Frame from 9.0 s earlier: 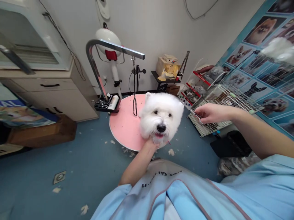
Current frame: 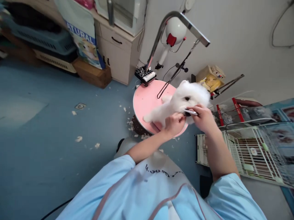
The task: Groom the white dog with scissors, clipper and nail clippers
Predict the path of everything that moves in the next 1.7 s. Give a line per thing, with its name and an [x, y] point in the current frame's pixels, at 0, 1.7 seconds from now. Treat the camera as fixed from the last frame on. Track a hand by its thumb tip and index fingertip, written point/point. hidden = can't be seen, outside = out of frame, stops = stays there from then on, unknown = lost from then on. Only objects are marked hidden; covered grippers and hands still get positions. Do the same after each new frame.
left hand: [184, 116]/[183, 122] [198, 121]/[197, 125]
right hand: [189, 111]/[185, 109] [180, 141]/[180, 137]

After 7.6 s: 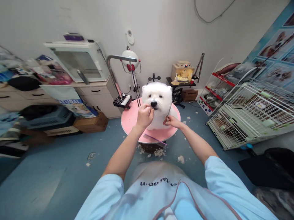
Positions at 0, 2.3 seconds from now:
left hand: [152, 109]/[151, 114] [153, 106]/[158, 107]
right hand: [164, 125]/[166, 120] [162, 142]/[161, 143]

